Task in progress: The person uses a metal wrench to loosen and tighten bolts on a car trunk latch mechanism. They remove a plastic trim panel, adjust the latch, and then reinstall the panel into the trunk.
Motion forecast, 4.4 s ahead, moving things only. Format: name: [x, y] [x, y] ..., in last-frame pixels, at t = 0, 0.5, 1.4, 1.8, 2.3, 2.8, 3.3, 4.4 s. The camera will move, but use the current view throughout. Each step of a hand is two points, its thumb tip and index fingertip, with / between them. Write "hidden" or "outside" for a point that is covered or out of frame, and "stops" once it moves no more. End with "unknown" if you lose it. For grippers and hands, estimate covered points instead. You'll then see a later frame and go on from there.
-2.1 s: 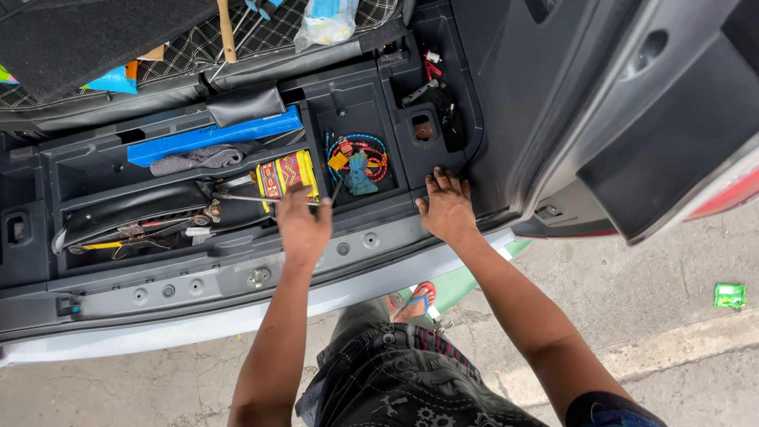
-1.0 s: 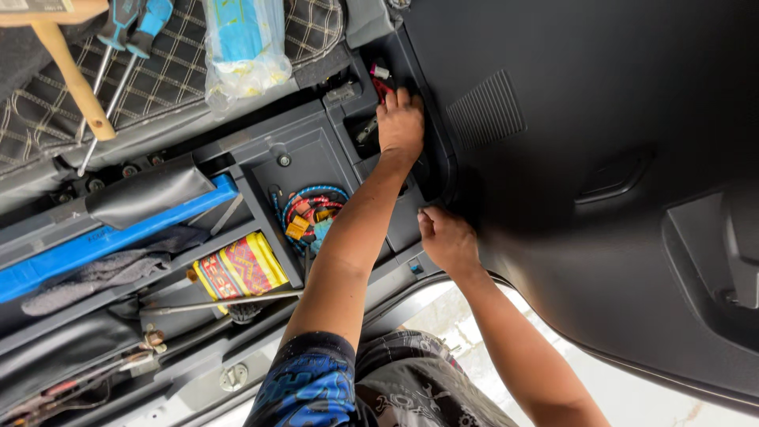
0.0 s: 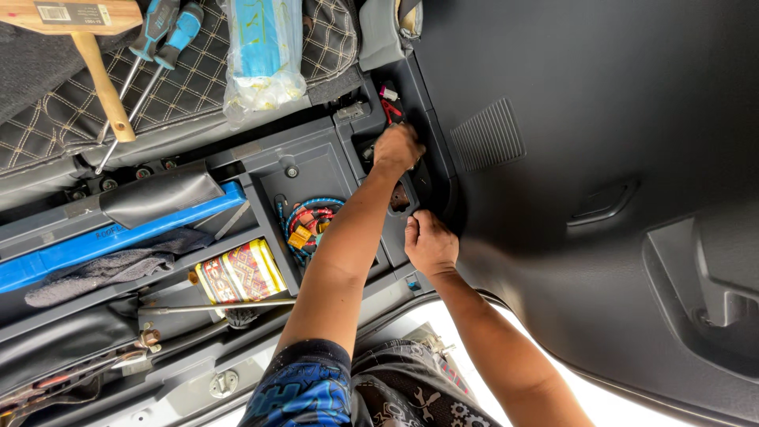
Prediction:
small black plastic latch housing: [414, 141] [410, 132] [366, 242] [392, 255] [386, 283] [401, 300] [367, 320] [347, 366]
left hand: [412, 144]/[412, 140] [412, 141]/[394, 116] [349, 235]/[378, 222] [366, 254]/[400, 240] [370, 244]/[397, 239] [375, 260]/[399, 262] [328, 292]/[355, 273] [349, 378]/[359, 329]
right hand: [410, 218]/[415, 218] [404, 215]/[410, 216] [386, 252]/[380, 228] [399, 235]/[393, 224] [398, 280]/[397, 265] [401, 309]/[405, 288] [385, 344]/[378, 324] [358, 384]/[352, 351]

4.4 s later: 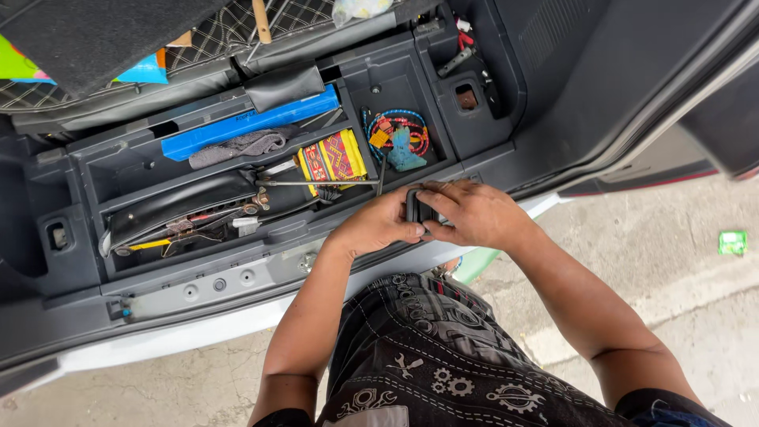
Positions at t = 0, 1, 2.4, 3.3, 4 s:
small black plastic latch housing: [419, 208] [405, 193] [455, 137] [472, 102] [473, 104]
left hand: [419, 231]/[430, 196] [402, 208]/[411, 194] [456, 141]/[444, 124] [469, 114]/[467, 109] [466, 108]/[470, 101]
right hand: [427, 229]/[424, 193] [405, 219]/[416, 167] [462, 159]/[471, 154] [472, 132]/[478, 126] [471, 132]/[480, 115]

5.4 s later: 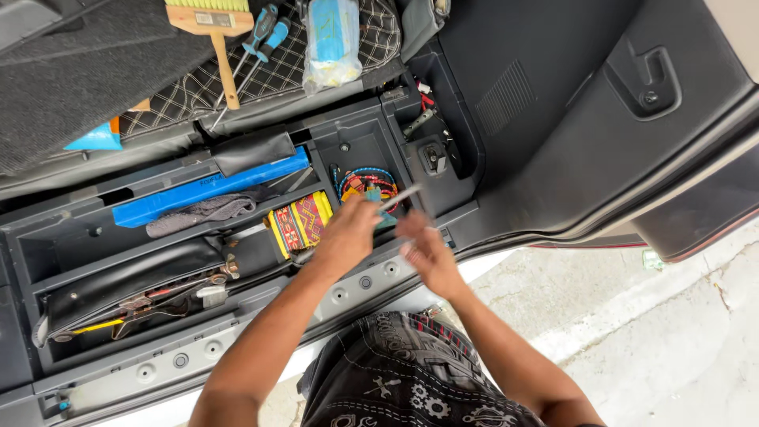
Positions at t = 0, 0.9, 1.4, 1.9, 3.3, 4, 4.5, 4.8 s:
metal T-handle socket wrench: [382, 206] [462, 136] [467, 129] [406, 194] [366, 163] stops
left hand: [378, 221]/[375, 208] [435, 189]/[426, 158] [435, 187]/[426, 157] [434, 185]/[425, 156] [427, 186]/[426, 159] [424, 168]/[428, 139] [426, 175]/[432, 154] [433, 183]/[428, 156]
right hand: [402, 245]/[404, 216] [469, 134]/[472, 131] [463, 125]/[473, 125] [446, 160]/[437, 120] [421, 188]/[434, 156] [447, 174]/[455, 163] [437, 182]/[448, 173] [440, 179]/[448, 175]

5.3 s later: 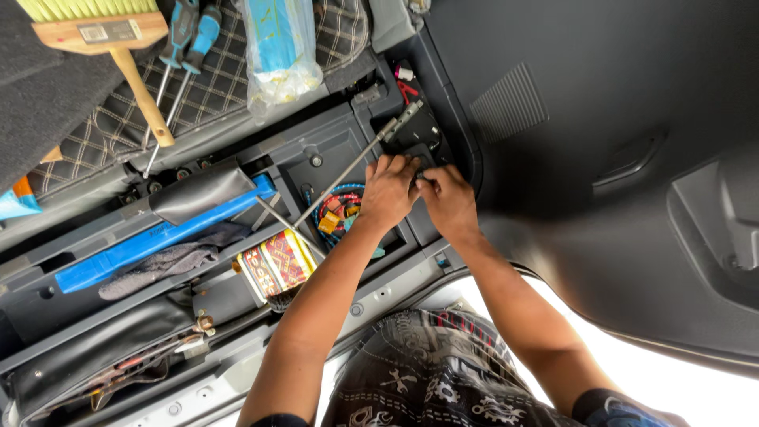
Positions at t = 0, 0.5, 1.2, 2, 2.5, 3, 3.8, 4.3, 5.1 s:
metal T-handle socket wrench: [342, 178] [342, 178] [311, 177] [470, 165] [459, 145] [447, 146] [451, 138] [451, 178] [453, 139]
right hand: [420, 183]/[427, 176] [425, 181]/[433, 171] [294, 178]/[283, 172] [455, 164]/[455, 163] [434, 149]/[440, 141] [425, 153]/[426, 146] [438, 139]/[437, 140] [429, 178]/[433, 173] [429, 149]/[430, 137]

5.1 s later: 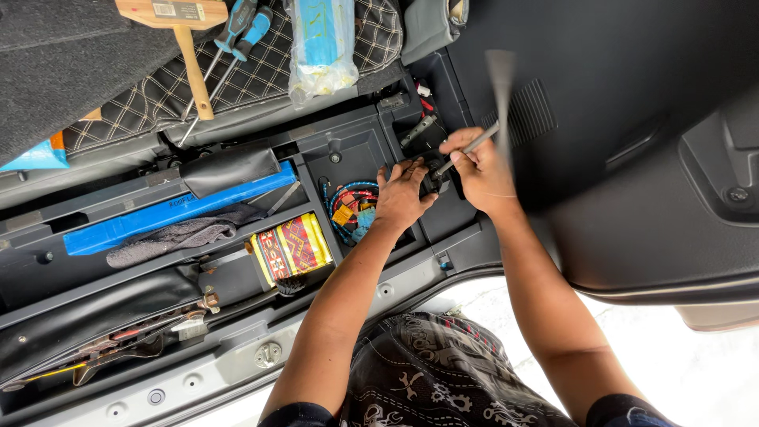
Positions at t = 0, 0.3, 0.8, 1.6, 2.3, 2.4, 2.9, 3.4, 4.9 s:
metal T-handle socket wrench: [471, 146] [469, 145] [475, 146] [472, 175] [476, 153] [474, 152] [474, 161] [426, 260] [444, 224]
small black plastic latch housing: [432, 173] [432, 172] [432, 173] [430, 177] [433, 174] [434, 176] [425, 181] [368, 222] [385, 228]
left hand: [435, 198]/[423, 164] [434, 200]/[423, 169] [435, 199]/[424, 167] [435, 200]/[423, 165] [436, 200]/[424, 163] [436, 201]/[426, 163] [431, 199]/[416, 164] [364, 232]/[359, 215] [386, 231]/[382, 217]
right hand: [451, 151]/[452, 140] [448, 151]/[451, 142] [448, 152]/[453, 150] [448, 173]/[446, 167] [452, 157]/[453, 152] [448, 159]/[453, 158] [451, 167]/[450, 158] [388, 261]/[392, 238] [425, 224]/[429, 218]

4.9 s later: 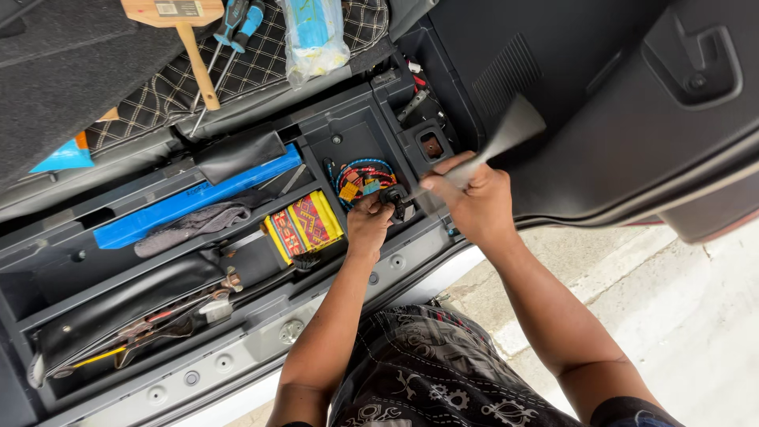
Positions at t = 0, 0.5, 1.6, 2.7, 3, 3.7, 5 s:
metal T-handle socket wrench: [445, 179] [462, 112] [458, 118] [466, 116] [466, 118] [462, 113] [477, 118]
small black plastic latch housing: [390, 203] [431, 150] [435, 151] [431, 150] [433, 149] hidden hidden
left hand: [392, 205]/[386, 193] [432, 166]/[422, 143] [423, 146]/[428, 136] [442, 172]/[424, 132] [440, 174]/[423, 131] [479, 65]/[479, 63] [513, 100]/[516, 86]
right hand: [427, 180]/[430, 176] [456, 107]/[456, 109] [460, 115]/[456, 115] [458, 110]/[470, 108] [461, 108]/[459, 106] [440, 146]/[449, 155] [430, 150]/[437, 156]

